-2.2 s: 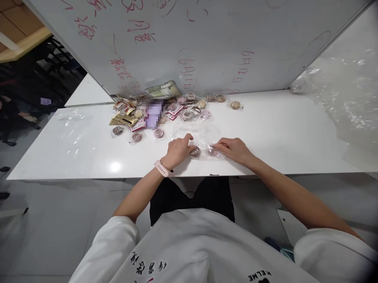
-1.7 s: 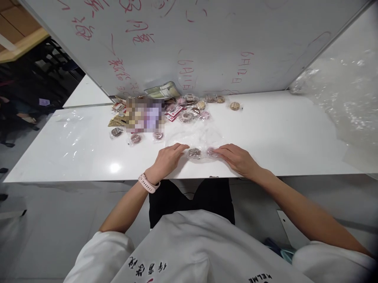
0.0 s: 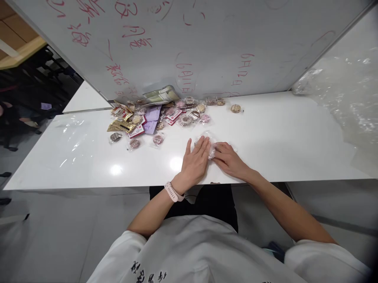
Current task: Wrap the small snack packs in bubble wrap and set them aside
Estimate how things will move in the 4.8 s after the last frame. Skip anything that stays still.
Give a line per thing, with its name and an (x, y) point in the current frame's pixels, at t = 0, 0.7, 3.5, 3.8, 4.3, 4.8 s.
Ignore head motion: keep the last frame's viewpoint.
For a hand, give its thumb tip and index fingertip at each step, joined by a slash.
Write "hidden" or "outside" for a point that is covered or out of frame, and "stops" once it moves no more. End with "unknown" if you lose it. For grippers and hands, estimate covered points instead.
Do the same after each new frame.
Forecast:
clear bubble wrap sheet: (211, 149) (196, 145) (311, 78) stops
clear bubble wrap sheet: hidden hidden (361, 76) (216, 153) (190, 175) (181, 188)
left hand: (204, 157)/(212, 142) (201, 155)/(204, 145) (198, 134)/(198, 134) (177, 130)/(189, 136) (151, 158)/(150, 160) (121, 142)/(119, 147)
right hand: (215, 157)/(209, 156) (198, 154)/(191, 147) outside/(359, 53) (212, 165)/(206, 167) (225, 185)/(220, 175) (259, 176)/(246, 174)

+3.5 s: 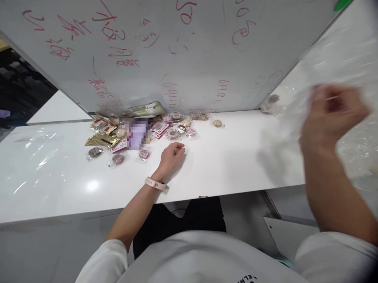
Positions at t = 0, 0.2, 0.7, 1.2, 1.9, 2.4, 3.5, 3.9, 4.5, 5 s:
clear bubble wrap sheet: (301, 110) (202, 168) (178, 192) (169, 207) (178, 191) hidden (207, 173) (207, 173) (207, 173) (211, 177)
brown round snack pack: (173, 134) (173, 134) (173, 134) (173, 134) (173, 134) (173, 134) (174, 133) (187, 155) (179, 190) (179, 190)
dark brown round snack pack: (181, 129) (181, 129) (181, 129) (181, 129) (181, 129) (181, 129) (180, 126) (199, 137) (195, 178) (195, 178)
left hand: (185, 149)/(185, 148) (165, 146)/(177, 151) (137, 176)/(135, 178) (103, 161)/(100, 167) (115, 170)/(111, 174) (179, 159)/(176, 145) (176, 134)/(176, 127) (190, 145)/(188, 135) (168, 213)/(189, 205) (172, 203)/(174, 206)
right hand: (327, 84)/(299, 91) (199, 180)/(193, 181) (212, 200)/(207, 190) (241, 188)/(230, 186) (184, 170)/(187, 168) unknown

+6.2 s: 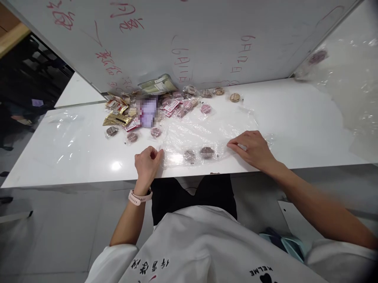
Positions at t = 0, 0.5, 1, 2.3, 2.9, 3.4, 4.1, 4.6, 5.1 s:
clear bubble wrap sheet: (210, 138) (211, 139) (211, 138) (217, 138) (225, 139) (221, 137) (201, 138) (201, 138) (199, 125)
brown round snack pack: (189, 156) (188, 156) (187, 151) (190, 143) hidden hidden hidden hidden hidden
dark brown round snack pack: (207, 153) (206, 153) (205, 148) (206, 143) (205, 144) (208, 145) (199, 145) hidden hidden
left hand: (160, 151)/(157, 157) (189, 167)/(193, 150) (175, 144)/(175, 142) (174, 143)/(171, 141) (200, 148)/(203, 137) (204, 154)/(206, 139) (191, 150)/(199, 140) (197, 132)/(193, 128) (189, 123)/(189, 118)
right hand: (230, 144)/(230, 146) (217, 162)/(207, 150) (214, 139)/(216, 139) (206, 153)/(197, 148) (203, 152)/(199, 149) (227, 150)/(226, 137) (206, 147)/(198, 142) (203, 144)/(201, 139) (206, 123)/(206, 118)

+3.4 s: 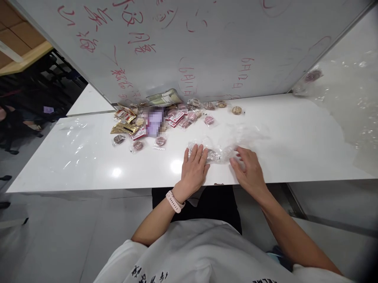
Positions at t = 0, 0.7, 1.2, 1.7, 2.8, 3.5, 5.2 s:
clear bubble wrap sheet: (224, 148) (205, 148) (205, 148) (203, 135) outside (313, 76) (313, 76)
dark brown round snack pack: (213, 156) (203, 156) hidden hidden hidden hidden hidden
left hand: (208, 164)/(209, 149) (195, 159)/(203, 150) (201, 142)/(197, 139) (194, 133)/(194, 129) (194, 139)/(197, 135) (195, 139)/(198, 136) (202, 139)/(202, 137)
right hand: (231, 161)/(229, 148) (210, 157)/(202, 152) (207, 154)/(205, 150) (210, 134)/(210, 129) outside (336, 99)/(347, 88) outside

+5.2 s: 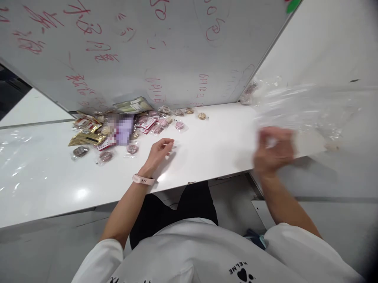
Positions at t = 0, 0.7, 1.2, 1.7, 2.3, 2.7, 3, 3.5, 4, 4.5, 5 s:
clear bubble wrap sheet: (304, 114) (122, 194) hidden (125, 177) (138, 202) (166, 172) (169, 163) stops
pink round snack pack: (180, 126) (180, 126) (180, 126) (180, 126) (180, 126) (180, 126) (180, 126) (170, 124) (165, 120) (190, 144) (174, 154)
pink round snack pack: hidden hidden hidden hidden (162, 123) (162, 123) (162, 123) (162, 123) (179, 132) (206, 144) (201, 154)
left hand: (171, 144)/(171, 142) (164, 165)/(162, 168) (117, 164)/(114, 163) (61, 188)/(24, 170) (152, 178)/(157, 164) (172, 166)/(168, 149) (178, 161)/(171, 145) (173, 157)/(168, 143) (161, 148)/(163, 142) (161, 129)/(166, 130) (155, 121)/(156, 115)
right hand: (293, 127)/(278, 123) (180, 152)/(179, 156) (213, 134)/(210, 142) (213, 174)/(213, 170) (189, 149)/(191, 137) (203, 134)/(201, 130) (186, 123)/(188, 116) (165, 127)/(164, 124) (170, 114)/(168, 112) (192, 135)/(194, 134) (170, 144)/(171, 144)

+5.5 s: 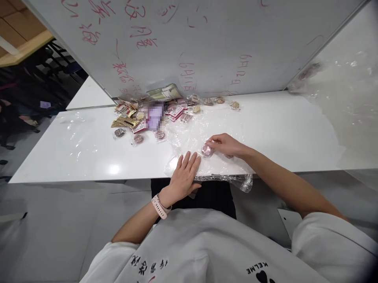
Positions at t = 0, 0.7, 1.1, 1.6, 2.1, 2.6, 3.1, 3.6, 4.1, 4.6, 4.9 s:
clear bubble wrap sheet: (210, 151) (210, 151) (214, 143) (209, 139) (209, 141) (209, 139) (209, 140) (208, 138) (209, 140) (219, 138) (222, 135)
pink round snack pack: (207, 150) (204, 162) (203, 160) (203, 160) (203, 157) (202, 153) (202, 151) (202, 148) (200, 146) hidden hidden
pink round snack pack: (228, 154) (222, 160) (224, 155) (224, 155) (224, 155) (224, 155) (222, 151) (219, 147) (214, 146) (217, 145) (218, 145)
left hand: (201, 184)/(202, 157) (194, 177)/(207, 164) (176, 177)/(180, 176) (174, 156)/(173, 156) (208, 181)/(213, 162) (207, 176)/(211, 158) (199, 148)/(196, 147) (195, 151)/(196, 147) (201, 154)/(200, 151) (197, 144)/(196, 133) (215, 155)/(215, 140)
right hand: (206, 144)/(208, 148) (215, 169)/(208, 151) (249, 179)/(236, 174) (239, 149)/(238, 147) (238, 149)/(240, 146) (248, 151)/(246, 143) (224, 145)/(224, 151) (226, 151)/(221, 147) (216, 146)/(211, 139) (206, 156)/(199, 149) (228, 158)/(223, 155)

